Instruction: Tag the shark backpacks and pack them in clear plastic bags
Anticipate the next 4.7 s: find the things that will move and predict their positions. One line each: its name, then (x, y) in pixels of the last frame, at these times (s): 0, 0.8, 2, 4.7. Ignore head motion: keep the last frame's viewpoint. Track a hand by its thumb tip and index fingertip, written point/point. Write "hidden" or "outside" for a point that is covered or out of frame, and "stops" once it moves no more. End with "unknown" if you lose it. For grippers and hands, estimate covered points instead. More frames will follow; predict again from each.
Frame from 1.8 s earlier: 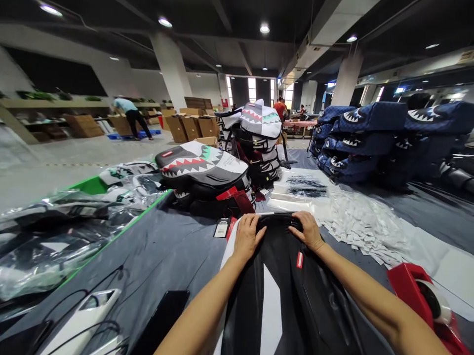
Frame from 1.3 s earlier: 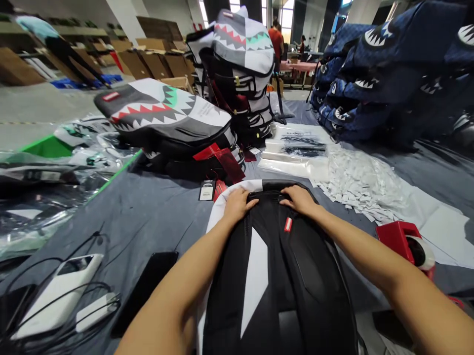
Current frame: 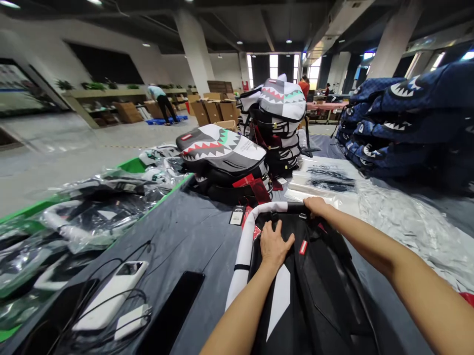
left hand: (289, 232)/(279, 219) (286, 224)/(279, 215) (306, 303)/(306, 299) outside
right hand: (304, 211)/(304, 207) (267, 226)/(261, 219) outside outside

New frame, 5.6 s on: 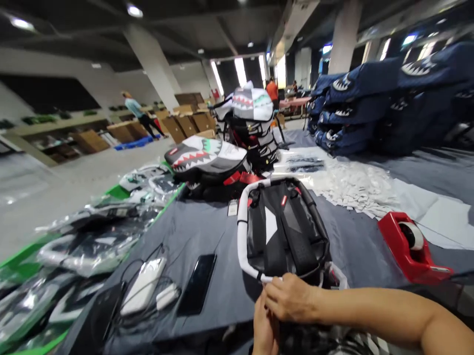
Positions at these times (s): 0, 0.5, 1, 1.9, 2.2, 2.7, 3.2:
black and white shark backpack: (281, 232) (284, 235) (283, 236) (290, 257) (291, 257) (292, 235) (293, 229)
right hand: (268, 302)/(271, 299) (307, 281)/(311, 289) (325, 275)/(327, 288) (312, 258)/(314, 261) (296, 239)/(291, 223) (307, 175)/(307, 180) (304, 177)/(306, 179)

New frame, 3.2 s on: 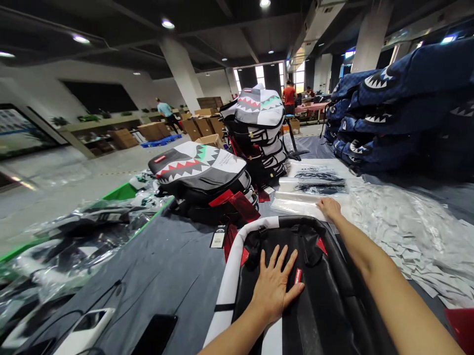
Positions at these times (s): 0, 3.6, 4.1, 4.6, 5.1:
black and white shark backpack: (296, 296) outside outside outside (283, 288)
clear plastic bag: (300, 204) (294, 305) (293, 341) outside (284, 336)
right hand: (318, 202)/(320, 205) outside unknown

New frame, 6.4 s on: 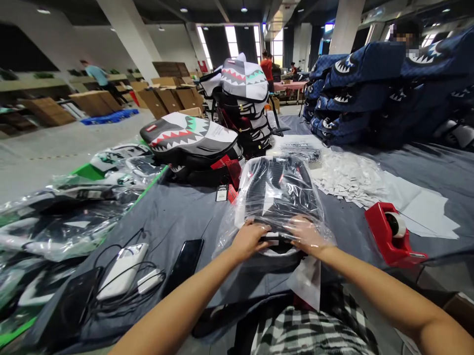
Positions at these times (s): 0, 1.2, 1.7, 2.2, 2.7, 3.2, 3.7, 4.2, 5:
black and white shark backpack: (277, 200) (281, 210) stops
clear plastic bag: (276, 207) (276, 217) (276, 217) (276, 217) (276, 217) (274, 218) (278, 223) (280, 219) (283, 227)
dark red hang tag with barcode: hidden (318, 283) (319, 287) (330, 293) (332, 304) hidden hidden hidden hidden
left hand: (270, 241)/(271, 230) (310, 263)/(305, 256) (310, 263)/(305, 270) (314, 264)/(308, 271) (332, 280)/(341, 278) (326, 298)/(320, 299) (315, 233)/(316, 234) (338, 267)/(343, 264) (226, 301)/(218, 314)
right hand: (288, 237)/(284, 229) (326, 269)/(335, 273) (335, 272)/(335, 272) (337, 279)/(325, 285) (335, 297)/(330, 287) (339, 268)/(339, 248) (361, 242)/(348, 238) (367, 270)/(365, 274) (371, 276)/(375, 280)

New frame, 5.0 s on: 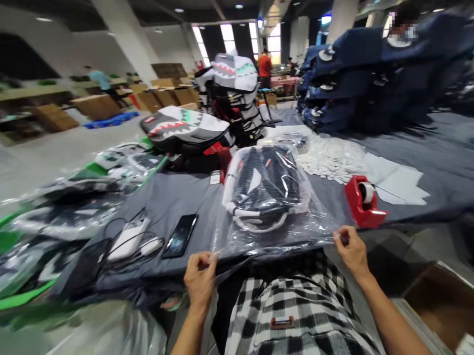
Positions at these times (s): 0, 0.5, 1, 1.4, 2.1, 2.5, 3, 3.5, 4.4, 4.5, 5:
clear plastic bag: (268, 202) (263, 213) (263, 214) (275, 205) (272, 208) (271, 205) (268, 200) (269, 199) (271, 198) (272, 199) (265, 200)
right hand: (337, 231)/(342, 237) (346, 252)/(350, 263) (355, 234)/(351, 243) (326, 225)/(336, 236) (337, 225)/(341, 234) (343, 243)/(339, 241) (335, 207)/(332, 217) (339, 208)/(335, 218) (352, 206)/(353, 210) (376, 205)/(377, 210) (374, 204)/(377, 213)

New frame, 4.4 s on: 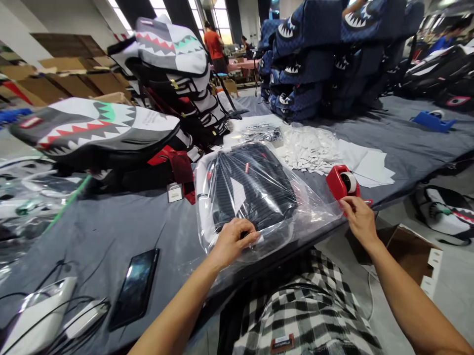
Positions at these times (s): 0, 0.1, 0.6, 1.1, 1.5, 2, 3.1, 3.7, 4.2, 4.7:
strip of clear tape: hidden (363, 201) (359, 199) (366, 209) (308, 211) (277, 205) hidden hidden hidden hidden
strip of clear tape: hidden hidden hidden hidden hidden hidden (365, 202) (375, 211) (282, 230) (236, 220)
left hand: (260, 232)/(253, 241) (259, 233)/(252, 242) (261, 232)/(252, 243) (260, 233)/(251, 243) (258, 230)/(254, 239) (258, 230)/(255, 240) (223, 247)/(222, 248) (223, 250)/(219, 251) (223, 241)/(223, 248) (224, 240)/(224, 247)
right hand: (342, 201)/(342, 203) (365, 197)/(364, 199) (358, 192)/(361, 200) (363, 209)/(368, 221) (316, 215)/(322, 216) (277, 218)/(281, 206) (371, 193)/(375, 202) (374, 205)/(377, 214) (289, 229)/(297, 231) (237, 233)/(240, 218)

